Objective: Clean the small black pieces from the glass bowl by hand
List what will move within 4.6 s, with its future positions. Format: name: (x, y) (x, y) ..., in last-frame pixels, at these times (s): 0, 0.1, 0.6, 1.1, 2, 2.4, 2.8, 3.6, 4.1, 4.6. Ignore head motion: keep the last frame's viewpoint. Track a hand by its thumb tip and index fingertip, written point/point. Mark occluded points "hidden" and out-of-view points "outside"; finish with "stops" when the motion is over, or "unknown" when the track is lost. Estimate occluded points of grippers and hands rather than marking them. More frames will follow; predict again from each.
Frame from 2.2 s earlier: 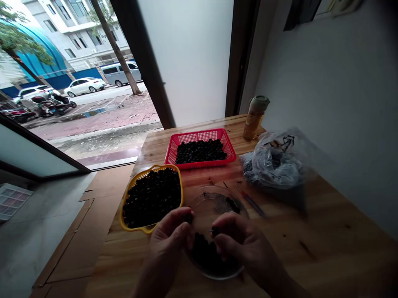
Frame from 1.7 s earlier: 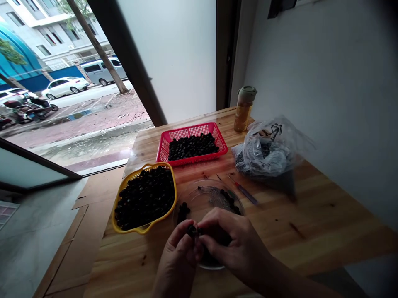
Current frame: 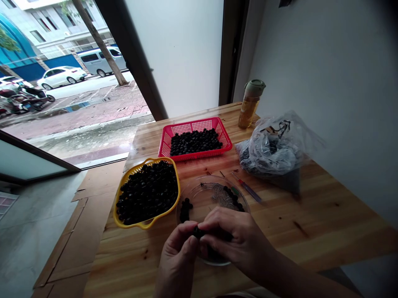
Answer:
black oval plastic piece: (197, 233) (197, 233) (206, 250) (207, 250) (210, 260) (208, 259) (212, 254) (209, 245) hidden hidden
left hand: (196, 236)/(195, 227) (196, 236)/(195, 227) (201, 252)/(205, 246) (201, 249)/(210, 240) (204, 264)/(211, 256) (201, 261)/(208, 255) (208, 260)/(213, 248) (206, 255)/(210, 240) (203, 216)/(208, 210) (201, 222)/(207, 216)
right hand: (201, 238)/(197, 236) (200, 238)/(197, 236) (210, 273)/(207, 235) (204, 270)/(213, 253) (212, 291)/(212, 264) (208, 282)/(214, 263) (215, 269)/(210, 252) (215, 251)/(208, 251) (204, 152)/(201, 145) (202, 196)/(199, 188)

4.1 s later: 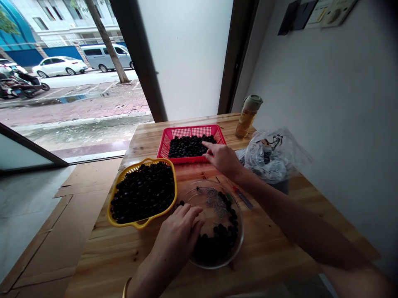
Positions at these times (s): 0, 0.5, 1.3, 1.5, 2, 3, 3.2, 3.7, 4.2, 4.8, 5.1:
small black wheel piece: hidden hidden (237, 201) (241, 201) (222, 210) (216, 212) (217, 210) (215, 218) (218, 219) (227, 219) (226, 223)
left hand: (198, 218)/(203, 212) (196, 223)/(202, 218) (207, 197)/(211, 202) (206, 197)/(209, 204) (211, 210)/(210, 214) (218, 213)/(215, 219) (210, 214)/(213, 217) (207, 219)/(212, 225) (211, 220)/(219, 227) (224, 220)/(224, 226) (217, 228)/(223, 230)
right hand: (204, 157)/(201, 150) (197, 199)/(195, 191) (236, 203)/(237, 199) (243, 206)/(237, 199) (220, 215)/(219, 210) (218, 218)/(213, 215) (217, 214)/(213, 209) (217, 220)/(211, 219) (217, 223)/(215, 220) (229, 228)/(228, 218) (228, 231)/(229, 221)

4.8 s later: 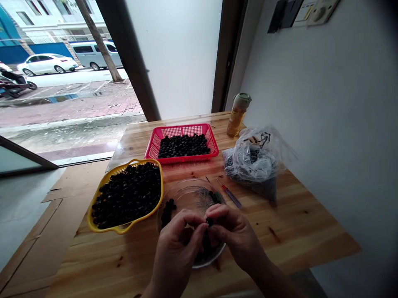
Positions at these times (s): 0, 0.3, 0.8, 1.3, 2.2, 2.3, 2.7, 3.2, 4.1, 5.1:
small black wheel piece: (209, 222) (208, 226) (207, 230) (205, 236) (211, 232) (209, 233) (206, 229) (205, 227) (197, 232) (191, 234)
black oval plastic piece: hidden hidden hidden hidden hidden (159, 210) (194, 240) (193, 237) (187, 232) (185, 232)
left hand: (206, 223)/(206, 229) (199, 231)/(205, 234) (197, 233)/(202, 239) (197, 236)/(202, 241) (149, 199)/(148, 202) (156, 211)/(154, 215) (200, 241)/(198, 236) (190, 242)/(196, 231) (182, 235)/(189, 225) (184, 237)/(184, 223)
right hand: (210, 231)/(211, 220) (209, 234)/(211, 224) (212, 235)/(210, 230) (206, 244)/(208, 235) (212, 233)/(213, 229) (210, 235)/(209, 231) (208, 233)/(207, 229) (208, 233)/(208, 227) (199, 238)/(198, 235) (194, 239)/(188, 234)

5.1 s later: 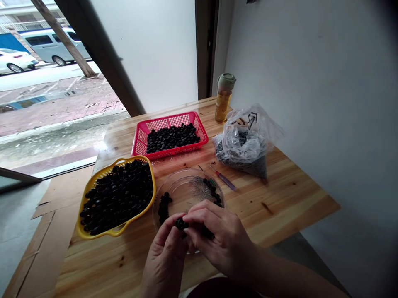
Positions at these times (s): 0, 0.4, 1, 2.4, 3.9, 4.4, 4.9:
black oval plastic piece: (180, 223) (181, 228) (181, 230) (185, 249) (185, 212) hidden hidden
left hand: (179, 229)/(179, 215) (180, 231)/(183, 221) (178, 233)/(181, 221) (175, 255)/(187, 241) (151, 253)/(159, 214) (129, 218)/(137, 210) (172, 216)/(180, 216)
right hand: (189, 229)/(182, 225) (190, 230)/(180, 229) (188, 234)/(181, 230) (183, 260)/(188, 257) (185, 208)/(182, 208) (174, 191)/(171, 192) (180, 189)/(179, 188)

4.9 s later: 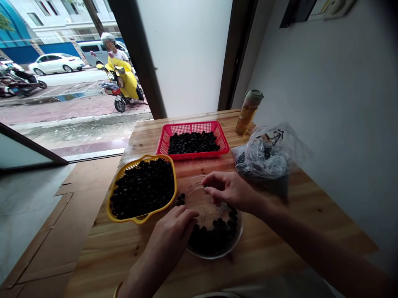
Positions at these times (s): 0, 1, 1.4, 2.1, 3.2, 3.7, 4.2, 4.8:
small black wheel piece: (206, 188) (228, 218) (223, 223) (224, 224) (227, 226) (221, 226) (224, 229) (220, 228)
left hand: (191, 216)/(198, 218) (217, 221)/(220, 228) (214, 226)/(216, 233) (215, 223)/(220, 232) (151, 193)/(156, 191) (149, 196)/(156, 193) (144, 198)/(150, 195) (141, 200)/(148, 199)
right hand: (202, 191)/(200, 190) (230, 224)/(231, 218) (224, 232)/(225, 226) (227, 231)/(225, 223) (228, 229)/(226, 224) (225, 225)/(220, 223) (228, 228)/(221, 226) (222, 227)/(217, 225)

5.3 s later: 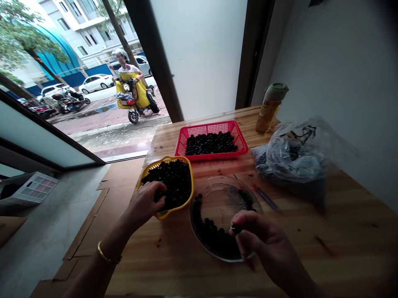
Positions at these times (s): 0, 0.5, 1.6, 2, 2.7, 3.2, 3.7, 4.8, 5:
small black wheel piece: (236, 229) (231, 230) (233, 226) (231, 223) (229, 225) (226, 226) (219, 225) (221, 231) (223, 231)
black oval plastic piece: (159, 195) (206, 222) (219, 227) (220, 224) (217, 225) (216, 226) (212, 224) (216, 232) (218, 232)
left hand: (163, 196)/(165, 193) (204, 223)/(202, 219) (224, 230)/(221, 221) (224, 228)/(221, 212) (221, 228)/(217, 218) (218, 230)/(217, 220) (210, 228)/(208, 218) (216, 236)/(214, 226) (217, 238)/(215, 227)
right hand: (239, 230)/(232, 227) (234, 234)/(227, 228) (235, 230)/(232, 226) (233, 226)/(230, 223) (231, 229)/(226, 226) (229, 230)/(225, 227) (222, 229)/(214, 225) (221, 235)/(217, 231) (221, 236)/(220, 231)

